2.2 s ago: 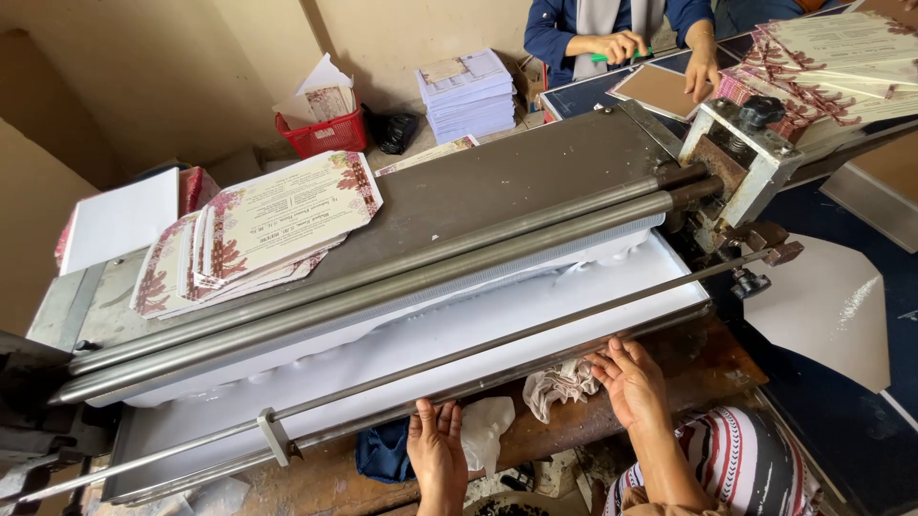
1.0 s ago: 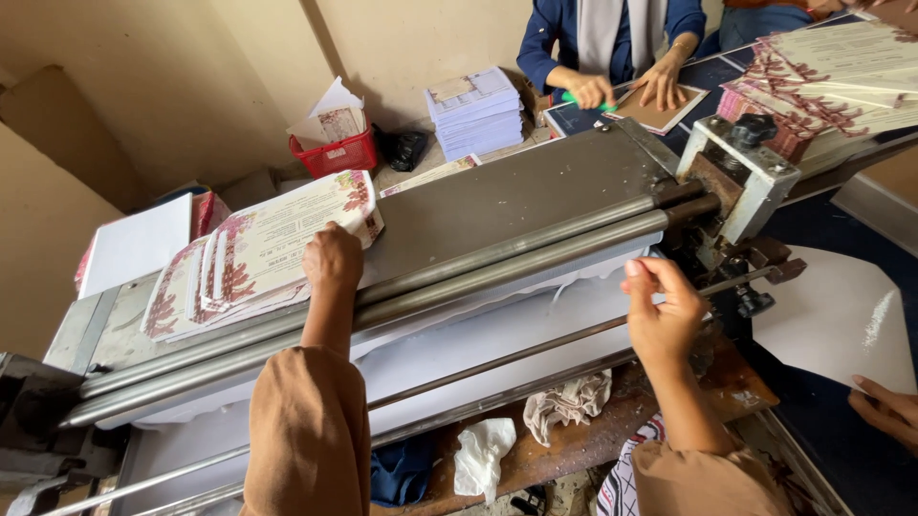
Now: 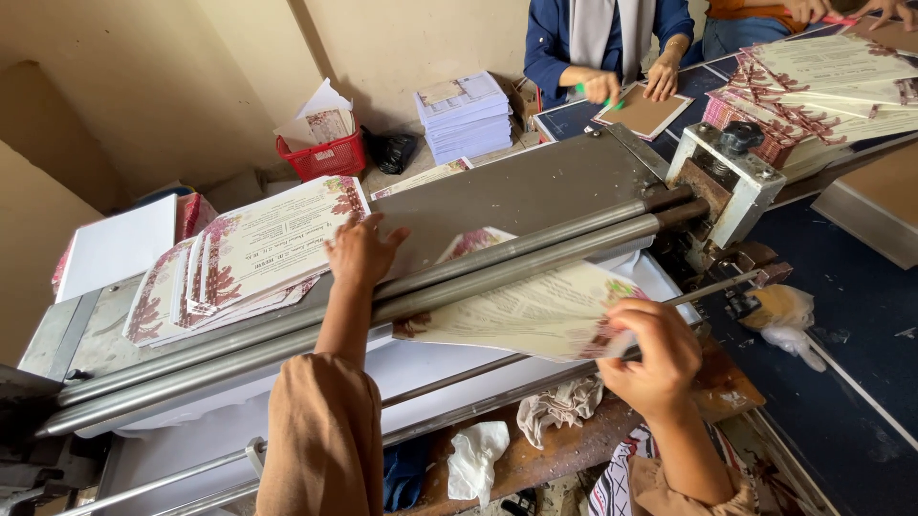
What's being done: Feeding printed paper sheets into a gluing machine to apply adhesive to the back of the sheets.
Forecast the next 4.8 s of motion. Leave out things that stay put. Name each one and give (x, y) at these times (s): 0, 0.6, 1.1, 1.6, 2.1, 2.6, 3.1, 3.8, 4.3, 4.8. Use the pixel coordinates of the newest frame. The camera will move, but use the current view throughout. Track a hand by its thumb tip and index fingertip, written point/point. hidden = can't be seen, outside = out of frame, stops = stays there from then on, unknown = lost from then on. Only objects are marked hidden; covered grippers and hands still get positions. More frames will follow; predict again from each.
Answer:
floral printed paper sheet: (516, 298) outside (823, 346) stops
floral printed paper sheet: (281, 238) (284, 244) (315, 222) (408, 205) (461, 207) (499, 298) (807, 219) (805, 227) (830, 233) (912, 294)
left hand: (407, 231)/(383, 215) (361, 219)/(322, 229) (348, 221)/(349, 233) (431, 233)/(418, 227) (449, 235)/(446, 239) (396, 231)/(375, 218) (355, 248)/(318, 230) (332, 244)/(320, 243) (343, 240)/(319, 245) (327, 230)/(317, 244)
right hand: (618, 328)/(613, 331) (876, 389)/(874, 419) (872, 362)/(901, 383) (573, 292)/(594, 273) (525, 298)/(534, 272) (601, 326)/(597, 322) (752, 315)/(775, 326) (741, 316)/(762, 321) (753, 314)/(776, 329) (826, 383)/(840, 396)

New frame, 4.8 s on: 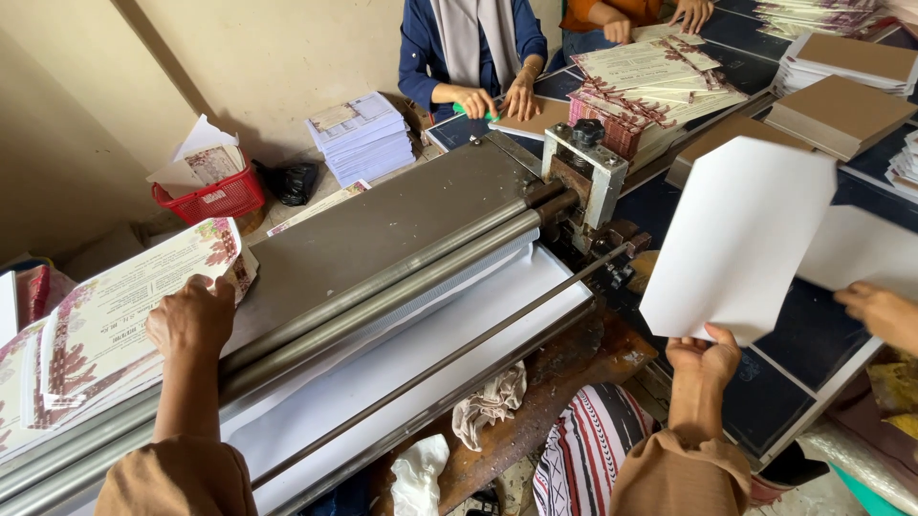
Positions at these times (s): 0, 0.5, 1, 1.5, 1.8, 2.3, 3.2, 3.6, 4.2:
floral printed paper sheet: (739, 241) (675, 312) stops
floral printed paper sheet: (146, 305) (139, 309) (338, 222) (346, 217) (348, 220) (356, 220) (426, 325) (583, 245) (650, 224)
left hand: (216, 278)/(208, 295) (210, 301)/(205, 311) (321, 267)/(315, 262) (344, 266)/(335, 240) (355, 259)/(349, 257) (345, 261)/(337, 257) (286, 264)/(249, 251) (234, 296)/(175, 280) (253, 271)/(221, 294)
right hand: (702, 326)/(714, 334) (753, 335)/(762, 360) (607, 301)/(624, 288) (531, 322)/(542, 303) (490, 310)/(503, 291) (459, 298)/(463, 274) (535, 316)/(531, 325) (645, 290)/(656, 288) (645, 289)/(650, 289)

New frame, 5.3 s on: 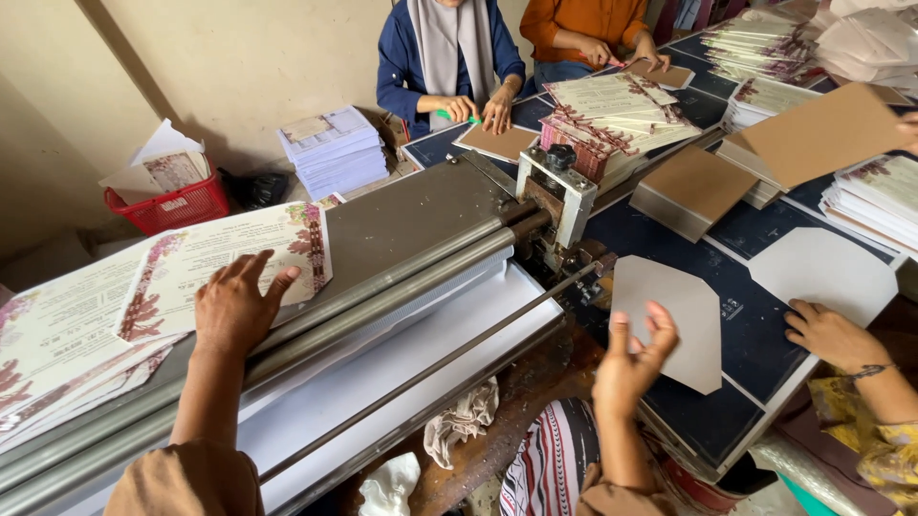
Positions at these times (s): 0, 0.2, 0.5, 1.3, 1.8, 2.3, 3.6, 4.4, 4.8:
floral printed paper sheet: (227, 268) (227, 269) (231, 269) (227, 271) (229, 268) (230, 264) (347, 347) (735, 211) (642, 282)
floral printed paper sheet: (65, 327) (65, 327) (65, 327) (65, 327) (65, 327) (65, 327) (65, 327) (104, 308) (105, 304)
crumpled beige rag: (460, 420) (460, 420) (458, 422) (444, 430) (440, 431) (450, 424) stops
left hand: (294, 268)/(270, 254) (290, 265)/(269, 257) (289, 267)/(268, 259) (264, 277)/(240, 268) (258, 284)/(231, 272) (260, 278)/(243, 269) (267, 278)/(248, 268) (203, 302)/(164, 286) (193, 297)/(165, 288)
right hand: (617, 313)/(651, 304) (507, 342)/(517, 329) (472, 433)/(494, 422) (460, 426)/(466, 442) (470, 439)/(467, 439) (401, 366)/(409, 363) (436, 343)/(423, 345) (691, 306)/(709, 319) (695, 300)/(698, 324)

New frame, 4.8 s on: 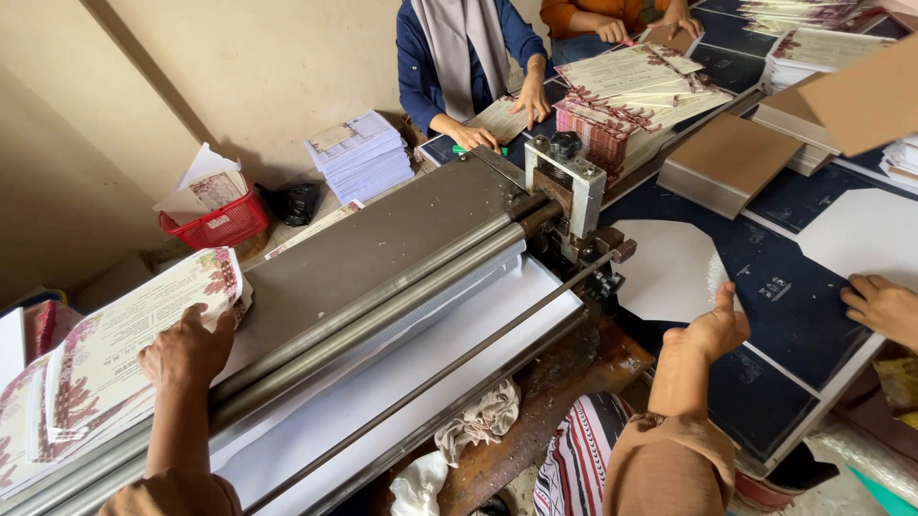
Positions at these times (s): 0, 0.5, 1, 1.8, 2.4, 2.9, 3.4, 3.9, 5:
floral printed paper sheet: (143, 327) (179, 302) (262, 277) (271, 276) (307, 272) (312, 377) (693, 171) (710, 278) (659, 314)
floral printed paper sheet: hidden hidden (117, 346) (117, 346) (117, 346) (117, 346) (135, 341) (137, 342) (227, 296)
left hand: (225, 313)/(202, 306) (219, 297)/(224, 285) (289, 283)/(276, 288) (299, 295)/(290, 290) (312, 297)/(312, 294) (266, 300)/(241, 294) (245, 319)/(204, 308) (195, 321)/(201, 329) (284, 293)/(272, 295)
right hand: (730, 284)/(736, 309) (681, 271)/(698, 270) (522, 276)/(543, 257) (441, 317)/(453, 292) (425, 335)/(427, 309) (457, 360)/(464, 348) (729, 293)/(750, 296) (754, 290)/(760, 316) (486, 303)/(498, 283)

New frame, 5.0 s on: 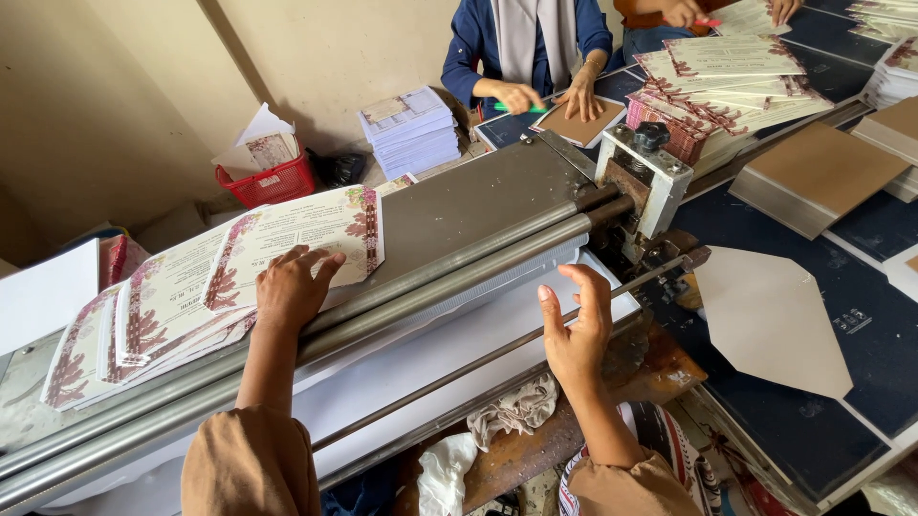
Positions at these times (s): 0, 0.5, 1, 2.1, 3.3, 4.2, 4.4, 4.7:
floral printed paper sheet: (296, 247) (296, 246) (294, 248) (310, 242) (421, 318) (832, 225) (756, 265) (736, 279)
floral printed paper sheet: (169, 291) (169, 291) (169, 291) (169, 291) (169, 291) (207, 275) stops
left hand: (341, 253)/(327, 254) (338, 253)/(321, 253) (337, 254)/(320, 254) (361, 260)/(348, 253) (380, 253)/(377, 249) (305, 271)/(264, 255) (294, 270)/(265, 253) (261, 259)/(264, 276)
right hand: (545, 288)/(561, 269) (543, 288)/(558, 271) (540, 289)/(551, 275) (489, 316)/(498, 301) (513, 333)/(510, 337) (769, 320)/(775, 324) (793, 308)/(773, 321) (792, 310)/(773, 331)

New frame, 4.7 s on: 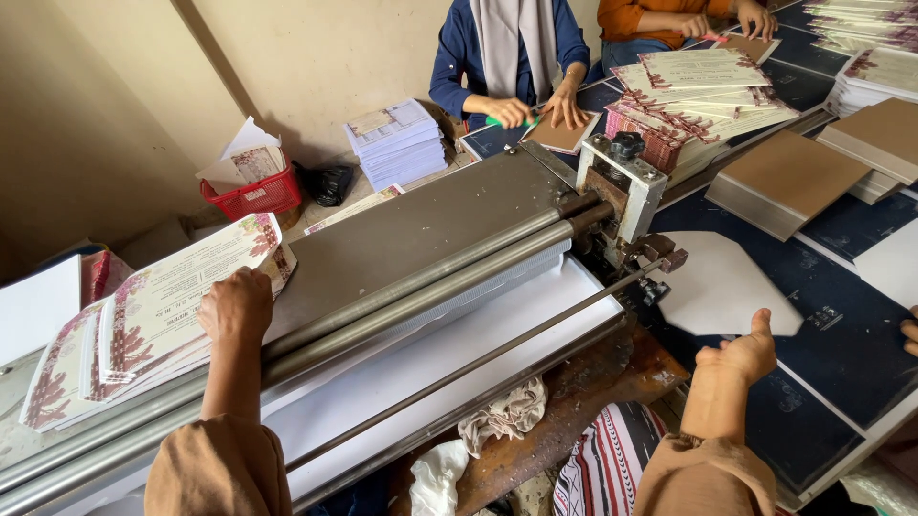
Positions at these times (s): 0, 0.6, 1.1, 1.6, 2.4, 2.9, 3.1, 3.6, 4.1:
floral printed paper sheet: (194, 290) (301, 257) (300, 255) (293, 248) (334, 242) (335, 243) (372, 247) (430, 315) (697, 198)
left hand: (247, 274)/(251, 291) (371, 273)/(338, 253) (368, 300)/(338, 242) (314, 260)/(318, 247) (337, 264)/(320, 260) (343, 271)/(324, 263) (361, 269)/(356, 262) (319, 266)/(297, 254) (281, 276)/(254, 281)
right hand: (766, 311)/(750, 331) (665, 267)/(686, 262) (590, 278)/(606, 267) (582, 282)/(594, 272) (505, 307)/(517, 292) (497, 315)/(510, 292) (479, 323)/(487, 296) (519, 341)/(517, 338) (782, 315)/(791, 325)

